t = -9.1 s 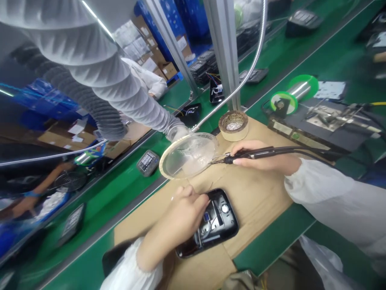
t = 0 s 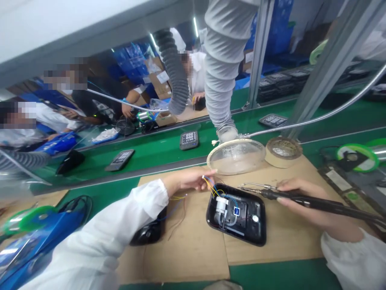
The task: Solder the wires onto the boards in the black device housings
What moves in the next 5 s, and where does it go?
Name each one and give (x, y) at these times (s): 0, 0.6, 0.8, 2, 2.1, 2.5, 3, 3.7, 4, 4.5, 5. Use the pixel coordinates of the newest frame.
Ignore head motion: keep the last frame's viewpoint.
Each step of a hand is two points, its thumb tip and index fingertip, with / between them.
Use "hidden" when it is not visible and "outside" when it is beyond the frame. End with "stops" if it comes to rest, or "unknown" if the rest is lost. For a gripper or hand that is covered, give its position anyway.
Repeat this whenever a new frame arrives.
black soldering iron: (296, 199) (311, 194) (310, 192) (316, 190) (316, 192) (296, 196) (281, 193) (281, 192) (281, 193) (280, 192) (285, 191)
black device housing with wires: (236, 214) (242, 223) (243, 224) (231, 201) stops
left hand: (220, 172)/(212, 188) (243, 172)/(240, 176) (256, 204)/(251, 212) (237, 180)/(237, 184) (234, 181)/(231, 187) (231, 184)/(228, 187) (230, 185)/(226, 191) stops
right hand: (278, 197)/(281, 191) (291, 189)/(292, 186) (287, 187)/(289, 184) (293, 185)/(292, 181) (290, 187)/(290, 184) (274, 195)/(275, 191) (270, 196)/(270, 189) (270, 195)/(268, 187) (270, 196)/(269, 188) (268, 195)/(267, 187) (273, 196)/(273, 187)

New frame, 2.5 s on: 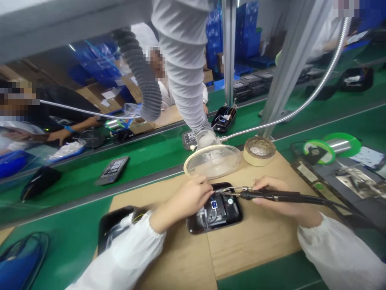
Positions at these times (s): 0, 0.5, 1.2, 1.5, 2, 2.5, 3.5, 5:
black soldering iron: (273, 196) (259, 195) (259, 195) (259, 195) (258, 195) (262, 193) (266, 193) hidden
black device housing with wires: (214, 209) (214, 209) (214, 209) (214, 209) (214, 209) (214, 209) (214, 209) (117, 163)
left hand: (213, 191)/(211, 194) (212, 193)/(209, 199) (212, 193)/(210, 199) (211, 192)/(210, 199) (211, 193)/(209, 199) (211, 193)/(210, 199) (211, 193)/(210, 199) (135, 159)/(134, 154)
right hand: (254, 198)/(254, 193) (251, 199)/(249, 193) (250, 198)/(247, 191) (250, 199)/(248, 192) (248, 199)/(246, 192) (253, 198)/(251, 191) (255, 196)/(253, 190) unknown

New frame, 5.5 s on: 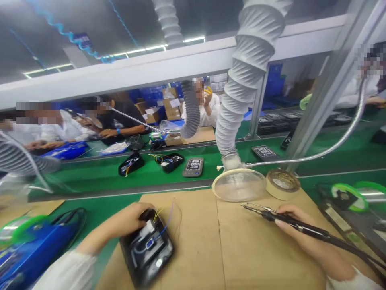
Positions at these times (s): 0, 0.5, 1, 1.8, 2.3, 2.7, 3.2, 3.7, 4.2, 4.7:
black soldering iron: (289, 222) (300, 216) (307, 221) (304, 222) (301, 220) (298, 221) (304, 221) stops
black device housing with wires: (147, 246) (235, 241) (238, 243) (251, 251) (245, 247) (244, 246) (260, 255) (256, 255) stops
left hand: (142, 224)/(154, 218) (215, 238)/(221, 219) (226, 205)/(223, 204) (215, 200)/(207, 200) (223, 231)/(224, 237) (225, 230)/(224, 235) (226, 206)/(230, 209) (238, 220)/(236, 225) (241, 217)/(238, 220) (246, 221)/(242, 228)
right hand: (276, 218)/(278, 214) (288, 211)/(290, 206) (287, 212)/(289, 208) (284, 213)/(285, 210) (282, 214)/(282, 209) stops

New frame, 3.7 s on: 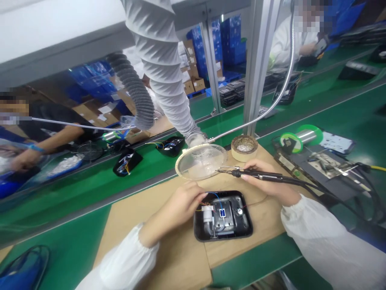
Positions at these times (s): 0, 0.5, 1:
left hand: (205, 194)/(206, 198) (206, 190)/(205, 193) (213, 191)/(212, 198)

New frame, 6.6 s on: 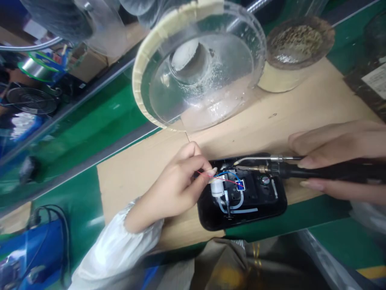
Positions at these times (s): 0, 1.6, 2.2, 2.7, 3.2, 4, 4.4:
black soldering iron: (320, 170) hidden (335, 164) (353, 185) (369, 174) (369, 195) (355, 192)
black device housing with wires: (241, 193) (247, 193) (247, 202) (238, 188) stops
left hand: (209, 170)/(211, 179) (211, 180)/(215, 183) (224, 175)/(223, 182) (193, 184)/(202, 189) (252, 176)/(245, 176) (241, 165)/(233, 170) (241, 165)/(230, 172)

